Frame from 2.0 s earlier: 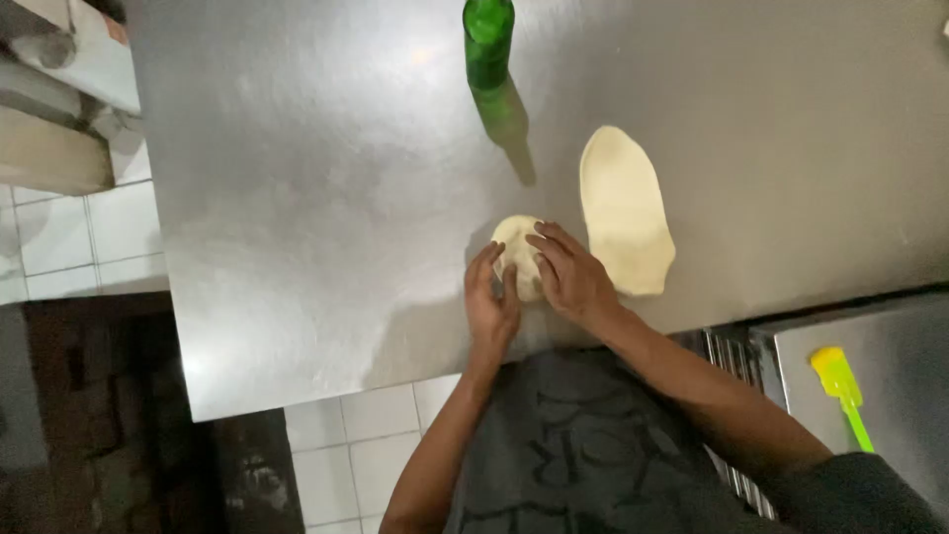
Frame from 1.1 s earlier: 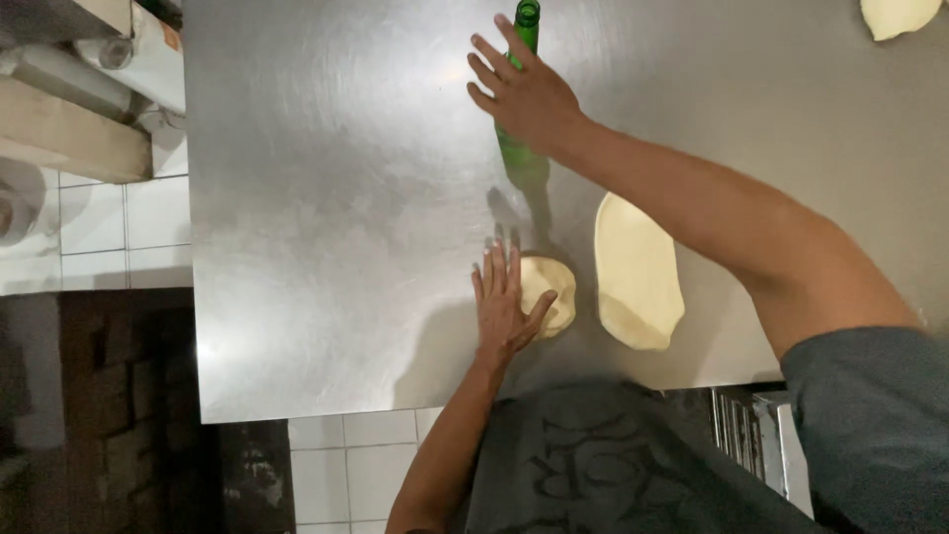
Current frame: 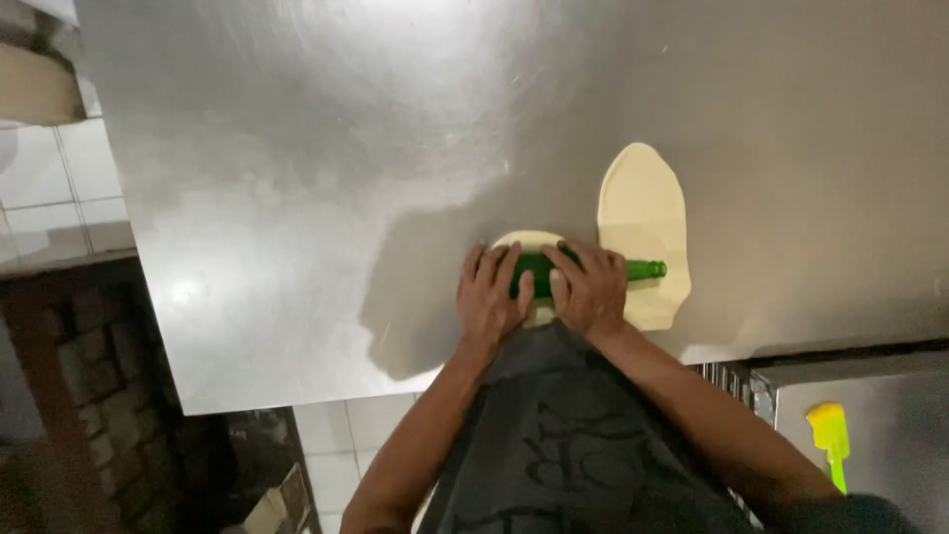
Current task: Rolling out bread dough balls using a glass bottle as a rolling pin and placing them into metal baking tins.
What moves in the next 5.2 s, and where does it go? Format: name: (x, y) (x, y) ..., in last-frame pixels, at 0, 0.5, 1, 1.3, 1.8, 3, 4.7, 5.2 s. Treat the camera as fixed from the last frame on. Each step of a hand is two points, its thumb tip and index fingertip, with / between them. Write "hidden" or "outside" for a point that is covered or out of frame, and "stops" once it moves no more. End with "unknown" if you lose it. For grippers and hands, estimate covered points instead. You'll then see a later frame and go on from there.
green glass bottle: (556, 274) (564, 247) (567, 188) (560, 199) (558, 326) (527, 226) hidden hidden
piece of bread dough: (529, 276) (547, 293) (552, 275) (549, 272) (530, 266) (520, 329) hidden hidden
left hand: (525, 271)/(517, 246) (540, 212)/(521, 207) (549, 161)/(524, 159) (532, 151)/(503, 163) (533, 327)/(509, 294) (500, 218)/(478, 204) unknown
right hand: (550, 272)/(544, 249) (572, 203)/(578, 217) (562, 162)/(566, 160) (558, 167)/(572, 175) (547, 352)/(548, 303) (516, 213)/(521, 192) unknown

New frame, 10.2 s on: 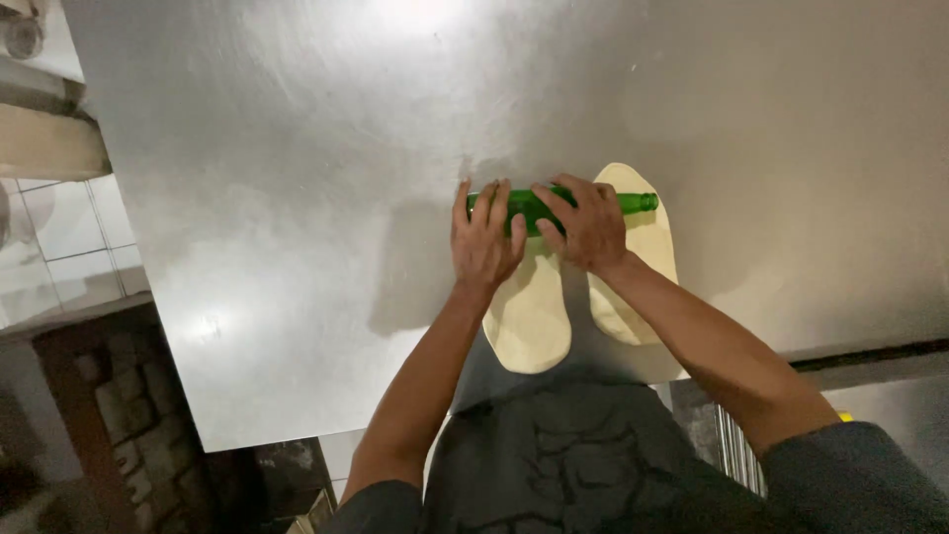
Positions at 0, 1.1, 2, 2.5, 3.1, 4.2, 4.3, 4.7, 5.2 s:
green glass bottle: (543, 211) (608, 157) (466, 104) (475, 104) stops
piece of bread dough: (525, 292) (484, 314) stops
round ball of bread dough: hidden outside outside (768, 81) (594, 348) (631, 377) (644, 366) (642, 340) (638, 326)
left hand: (516, 208)/(504, 178) (560, 217)/(540, 146) (498, 126)/(443, 96) (498, 172)/(435, 140) (569, 321)/(572, 288) (600, 347)/(614, 341) (602, 343)/(621, 336) (615, 334)/(590, 303) (619, 297)/(611, 293)
right hand: (538, 222)/(539, 186) (556, 139)/(563, 134) outside unknown

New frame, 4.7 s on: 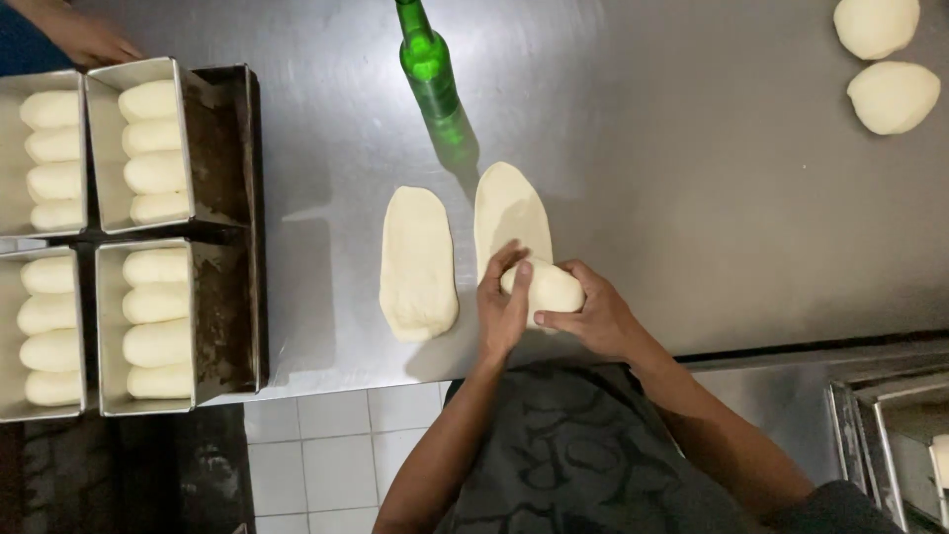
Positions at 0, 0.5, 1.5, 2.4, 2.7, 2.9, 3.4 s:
piece of bread dough: (512, 225) (512, 225) (512, 225) (513, 212) (508, 205) (501, 184) (502, 165)
round ball of bread dough: (546, 289) (549, 293) (667, 184) stops
left hand: (516, 263)/(503, 250) (527, 248)/(529, 262) (520, 330)/(520, 280) (526, 269)/(508, 261) (525, 281)/(509, 245) (509, 220)/(497, 194) (508, 208)/(497, 185)
right hand: (537, 314)/(549, 276) (553, 302)/(558, 244) (559, 294)/(567, 237) (535, 260)/(536, 254) (522, 272)/(524, 243) (527, 210)/(525, 194) (525, 200)/(524, 185)

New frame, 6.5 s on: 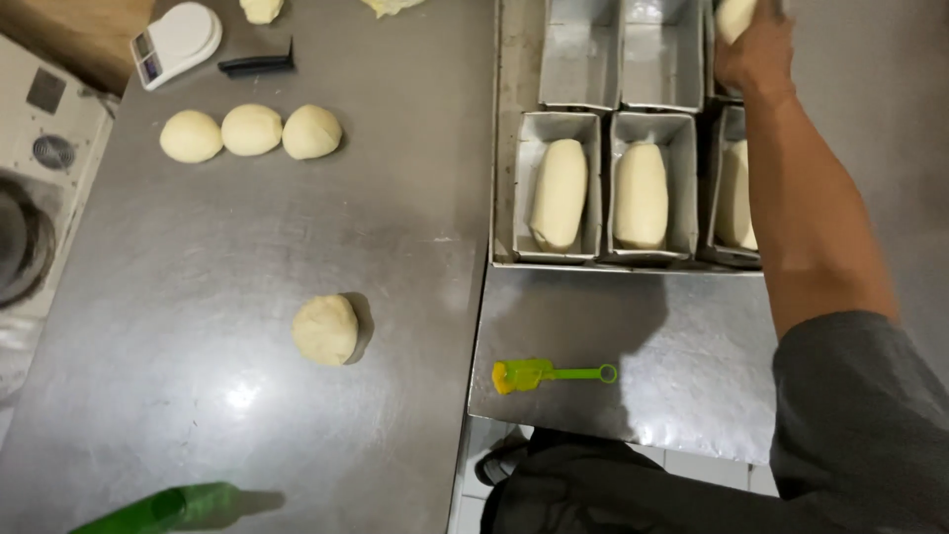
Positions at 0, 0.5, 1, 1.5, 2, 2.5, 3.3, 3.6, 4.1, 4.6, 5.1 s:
piece of bread dough: hidden (321, 519) outside outside outside outside (237, 530) outside outside (397, 466) (449, 346)
piece of bread dough: (734, 19) hidden hidden hidden hidden hidden hidden hidden hidden hidden (642, 144)
left hand: (390, 519)/(356, 500) outside outside outside outside outside outside outside outside outside/(331, 525) (399, 452)/(366, 394)
right hand: (737, 7)/(747, 20) (479, 356)/(464, 330) outside outside outside outside outside outside outside (367, 459)/(344, 470) (455, 322)/(415, 330)

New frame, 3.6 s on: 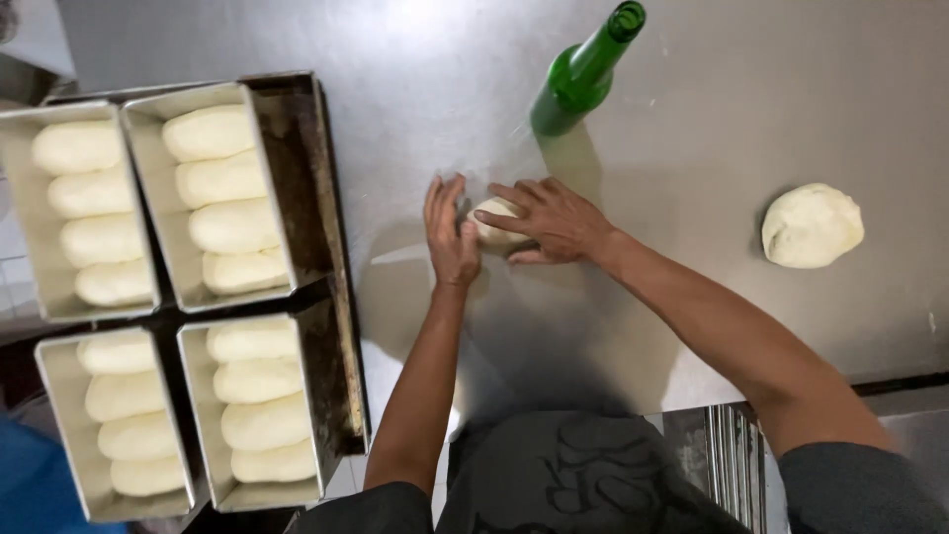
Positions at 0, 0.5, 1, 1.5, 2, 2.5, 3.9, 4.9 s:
green glass bottle: (578, 79) (578, 79) (578, 79) (578, 79) (578, 79) (578, 79) (529, 181) (615, 356)
piece of bread dough: (503, 224) (540, 267) (729, 400) outside hidden hidden hidden hidden
round ball of bread dough: (811, 225) (811, 225) (811, 225) (811, 225) (811, 225) (811, 225) (848, 248) (640, 355)
left hand: (475, 219)/(460, 178) (510, 314)/(482, 274) (742, 482)/(761, 412) outside (696, 330)/(691, 308) (700, 355)/(692, 331) (582, 214)/(527, 176) (591, 419)/(582, 363)
right hand: (512, 259)/(482, 210) (536, 251)/(529, 222) (779, 390)/(731, 356) outside unknown

